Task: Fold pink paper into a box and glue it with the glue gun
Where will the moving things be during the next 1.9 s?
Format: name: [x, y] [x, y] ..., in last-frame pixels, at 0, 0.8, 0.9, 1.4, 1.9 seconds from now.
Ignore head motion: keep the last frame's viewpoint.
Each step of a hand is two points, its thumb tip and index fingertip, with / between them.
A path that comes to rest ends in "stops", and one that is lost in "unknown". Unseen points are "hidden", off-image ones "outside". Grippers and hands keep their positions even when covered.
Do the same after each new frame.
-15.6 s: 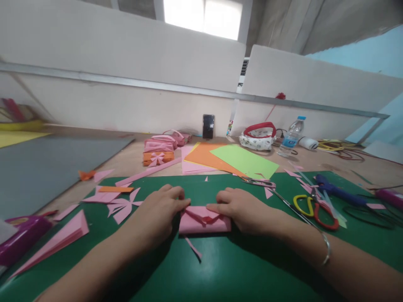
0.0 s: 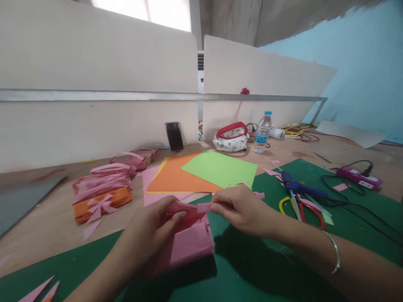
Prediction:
folded pink paper box: [184, 242] [195, 229] [196, 228] [199, 231] [201, 230]
long pink paper strip: [200, 207] [215, 205] stops
left hand: [186, 211]/[186, 217] [185, 212]/[183, 221] [185, 210]/[182, 222] [202, 222]/[191, 226] [199, 229]/[190, 227]
right hand: [211, 208]/[217, 216] [219, 210]/[224, 213] stops

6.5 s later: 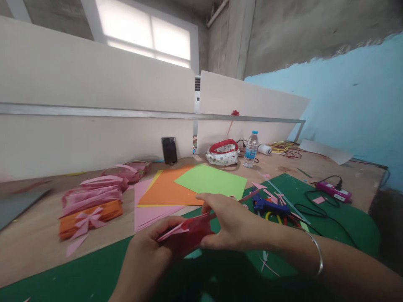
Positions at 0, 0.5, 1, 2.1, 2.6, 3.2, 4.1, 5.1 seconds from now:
folded pink paper box: [188, 236] [193, 240] [196, 210] hidden [176, 233] [179, 244] [182, 252] [189, 252]
long pink paper strip: [213, 215] hidden hidden hidden [170, 277] [170, 285] [177, 289] hidden
blue hot glue gun: [271, 206] [271, 206] [271, 206] [261, 202] [261, 191] [232, 208] stops
left hand: [189, 238]/[193, 229] [193, 247]/[198, 238] [191, 220]/[177, 204] unknown
right hand: [199, 246]/[193, 202] [211, 237]/[195, 223] [214, 212]/[211, 214] [276, 212]/[264, 202] [268, 205]/[255, 201] [243, 229]/[239, 228] [240, 230]/[237, 228] [240, 225]/[238, 226]

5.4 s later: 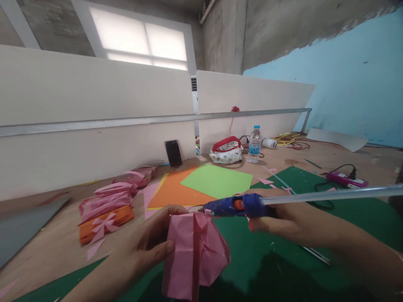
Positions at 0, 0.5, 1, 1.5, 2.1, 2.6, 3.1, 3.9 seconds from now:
folded pink paper box: [194, 253] [193, 249] [196, 248] [183, 220] [182, 210] [189, 232] [197, 203] [196, 208]
long pink paper strip: hidden [190, 293] [193, 294] [205, 280] [238, 265] hidden hidden hidden
blue hot glue gun: [236, 206] [232, 215] [233, 215] [266, 202] [278, 205] stops
left hand: [180, 239]/[191, 220] [179, 240]/[190, 220] [182, 239]/[193, 218] [172, 213]/[171, 194] [172, 216]/[163, 191] [191, 225]/[200, 213] [194, 221]/[192, 218] [184, 221]/[182, 230]
right hand: [246, 224]/[247, 223] [245, 231]/[243, 229] [246, 233]/[243, 231] [276, 206]/[267, 196] [207, 245]/[214, 246] [191, 264]/[196, 261] [200, 228]/[198, 231] [209, 207]/[216, 213]

